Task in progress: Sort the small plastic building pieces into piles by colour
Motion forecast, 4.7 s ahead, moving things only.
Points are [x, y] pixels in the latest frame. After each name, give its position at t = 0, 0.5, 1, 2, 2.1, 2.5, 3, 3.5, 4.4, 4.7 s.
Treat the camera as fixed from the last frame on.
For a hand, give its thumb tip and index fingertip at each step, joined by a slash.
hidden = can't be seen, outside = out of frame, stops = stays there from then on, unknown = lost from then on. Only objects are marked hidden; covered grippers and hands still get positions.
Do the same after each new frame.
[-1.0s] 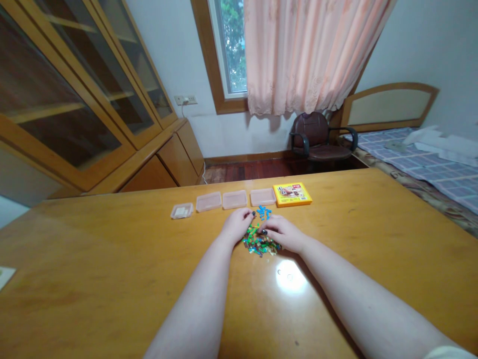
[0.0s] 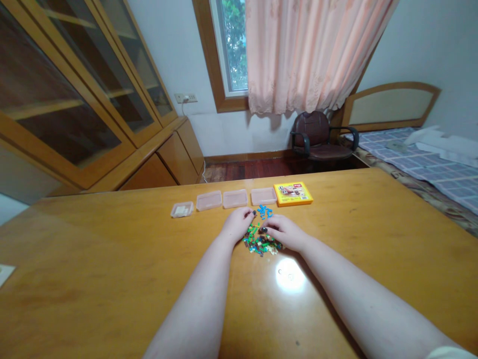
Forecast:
right hand: [264, 231]/[261, 233] [264, 232]/[261, 233] [264, 231]/[261, 232] [264, 232]/[261, 232] [264, 232]/[261, 232] [264, 229]/[261, 231] [273, 213]/[272, 221] [278, 208]/[275, 216] [268, 234]/[260, 237] [268, 231]/[261, 233]

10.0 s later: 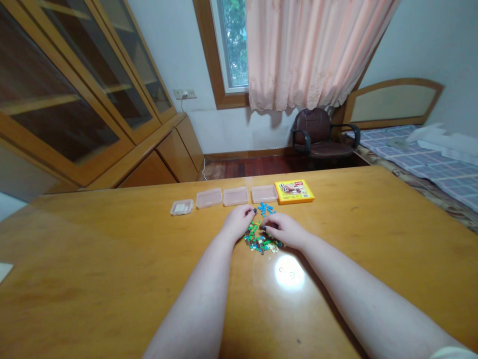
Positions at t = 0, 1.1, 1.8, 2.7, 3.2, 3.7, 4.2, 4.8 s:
right hand: [266, 230]/[261, 228] [272, 215]/[269, 222] [272, 237]/[262, 241] [270, 219]/[271, 230] [265, 234]/[259, 233] [265, 233]/[261, 235] [264, 236]/[259, 236] [268, 237]/[259, 238]

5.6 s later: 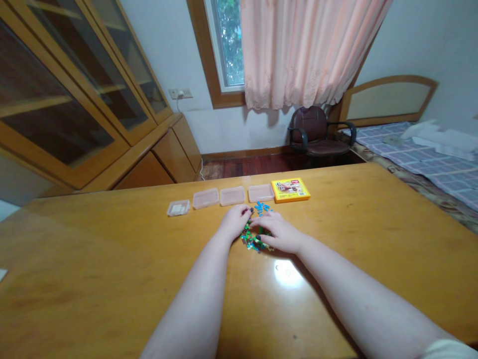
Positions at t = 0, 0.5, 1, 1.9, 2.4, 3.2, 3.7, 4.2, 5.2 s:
right hand: [260, 238]/[251, 231] [260, 238]/[252, 234] [259, 236]/[251, 229] [258, 243]/[250, 239] [258, 241]/[252, 236] [256, 240]/[250, 235] [265, 227]/[255, 224] [276, 206]/[271, 211] [273, 211]/[268, 219]

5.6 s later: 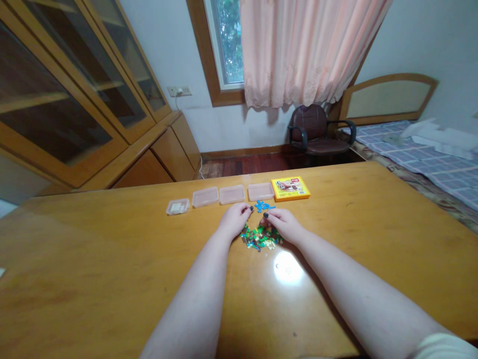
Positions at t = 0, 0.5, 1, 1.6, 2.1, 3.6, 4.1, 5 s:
right hand: [266, 217]/[261, 225] [253, 260]/[242, 245] [253, 241]/[246, 229] [256, 230]/[251, 221] [256, 230]/[253, 224] [252, 240]/[248, 231] [255, 231]/[253, 222] [256, 229]/[254, 221]

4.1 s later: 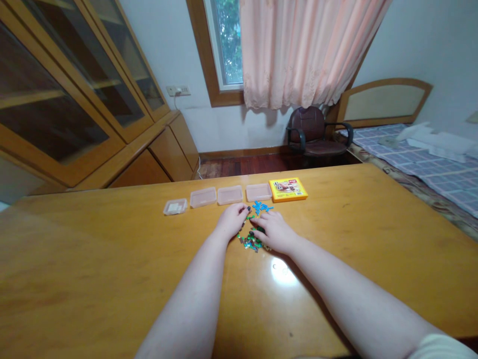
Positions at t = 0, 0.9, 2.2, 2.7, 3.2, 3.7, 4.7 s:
right hand: [252, 232]/[250, 222] [254, 229]/[252, 221] [255, 229]/[251, 222] [259, 222]/[254, 219] [267, 222]/[256, 218] stops

